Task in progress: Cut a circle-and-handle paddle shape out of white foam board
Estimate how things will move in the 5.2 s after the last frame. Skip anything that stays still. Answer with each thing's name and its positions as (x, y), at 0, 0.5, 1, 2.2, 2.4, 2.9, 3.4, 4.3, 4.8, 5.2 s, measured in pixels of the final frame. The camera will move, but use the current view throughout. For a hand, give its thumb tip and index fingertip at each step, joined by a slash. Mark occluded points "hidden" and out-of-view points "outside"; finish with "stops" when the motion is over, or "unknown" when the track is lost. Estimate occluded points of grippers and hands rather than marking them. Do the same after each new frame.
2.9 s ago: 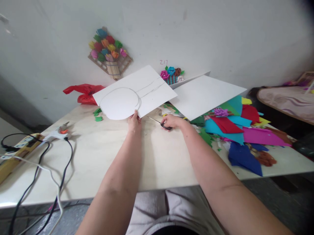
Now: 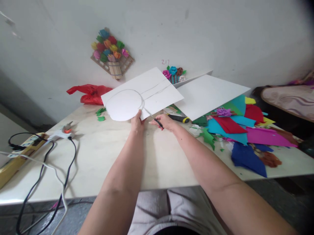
white foam board with drawn paddle outline: (142, 95) (142, 95) (144, 95) (145, 96) (146, 96) (146, 95) (147, 95) (148, 93) (148, 93) (146, 95)
left hand: (141, 110)/(139, 109) (141, 110)/(139, 109) (143, 111)/(140, 109) (143, 111)/(141, 109) (144, 111)/(142, 109) (143, 111)/(141, 109) (144, 111)/(142, 108) (146, 112)/(143, 107) (145, 112)/(144, 108) (148, 111)/(146, 110)
right hand: (146, 122)/(154, 124) (146, 120)/(155, 124) (149, 117)/(156, 124) (147, 118)/(154, 122) (148, 116)/(155, 122) (146, 118)/(153, 122) (146, 118)/(153, 121) (147, 116)/(153, 120) (147, 117)/(153, 119) (149, 118)/(154, 120)

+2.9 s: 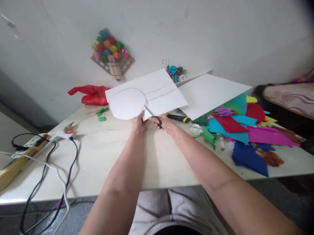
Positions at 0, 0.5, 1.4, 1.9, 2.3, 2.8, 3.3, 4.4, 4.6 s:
white foam board with drawn paddle outline: (146, 95) (147, 95) (148, 93) (149, 93) (146, 95) (150, 95) (151, 98) (132, 95) (136, 95)
black-handled scissors: (155, 117) (155, 117) (155, 116) (154, 117) (156, 117) (158, 115) (160, 117) (166, 119) (166, 118)
left hand: (144, 111)/(141, 109) (144, 111)/(142, 108) (147, 112)/(144, 107) (146, 112)/(144, 108) (148, 111)/(146, 110) (155, 118)/(152, 120) (144, 109)/(146, 108) (134, 108)/(135, 108) (135, 110)/(137, 109)
right hand: (147, 118)/(154, 122) (147, 118)/(154, 121) (147, 116)/(153, 120) (147, 117)/(153, 119) (149, 118)/(155, 120) (152, 115)/(157, 118) (153, 117)/(160, 121) (159, 119)/(165, 122) unknown

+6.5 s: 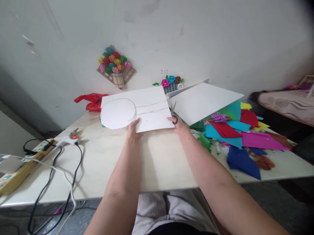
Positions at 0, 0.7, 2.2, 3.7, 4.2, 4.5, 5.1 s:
white foam board with drawn paddle outline: (137, 110) (135, 109) (137, 105) (149, 97) (155, 94) (150, 98) (148, 96)
black-handled scissors: (174, 115) (173, 115) (165, 121) (167, 119) (159, 122) (164, 121) (164, 118)
left hand: (140, 119)/(140, 118) (134, 116)/(136, 115) (133, 114)/(141, 113) (131, 117)/(130, 115) (140, 116)/(145, 113) (124, 118)/(130, 113) (135, 116)/(138, 113)
right hand: (167, 118)/(167, 116) (166, 119)/(168, 115) (163, 115)/(166, 115) (164, 112)/(166, 115) (156, 117)/(160, 116) stops

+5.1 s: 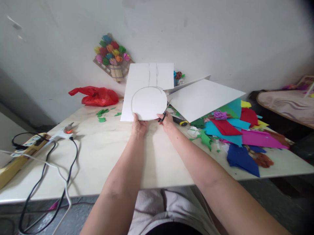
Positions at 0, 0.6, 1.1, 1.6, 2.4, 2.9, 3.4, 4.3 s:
white foam board with drawn paddle outline: (148, 91) (151, 93) (145, 87) (135, 97) (132, 100) (122, 98) (114, 99) (106, 104)
black-handled scissors: (164, 114) (173, 110) (171, 113) (170, 112) (169, 112) (167, 113) (160, 117) (156, 122)
left hand: (133, 111)/(137, 109) (130, 112)/(134, 111) (139, 114)/(139, 112) (137, 114)/(135, 110) (134, 112)/(133, 111) (133, 113)/(130, 111) (128, 111)/(126, 110) (124, 109)/(123, 108)
right hand: (156, 114)/(161, 112) (167, 113)/(169, 111) (163, 113)/(167, 111) (162, 114)/(165, 112) (163, 115)/(165, 112) (161, 112)/(163, 113) (156, 116)/(158, 120) (147, 120)/(154, 124)

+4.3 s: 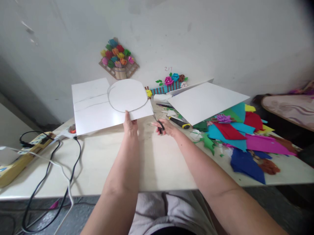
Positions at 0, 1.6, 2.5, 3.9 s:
white foam board with drawn paddle outline: (110, 105) (120, 107) (126, 107) (125, 109)
left hand: (127, 110)/(126, 110) (133, 111)/(133, 110) (138, 112)/(139, 112) (138, 112)/(138, 112)

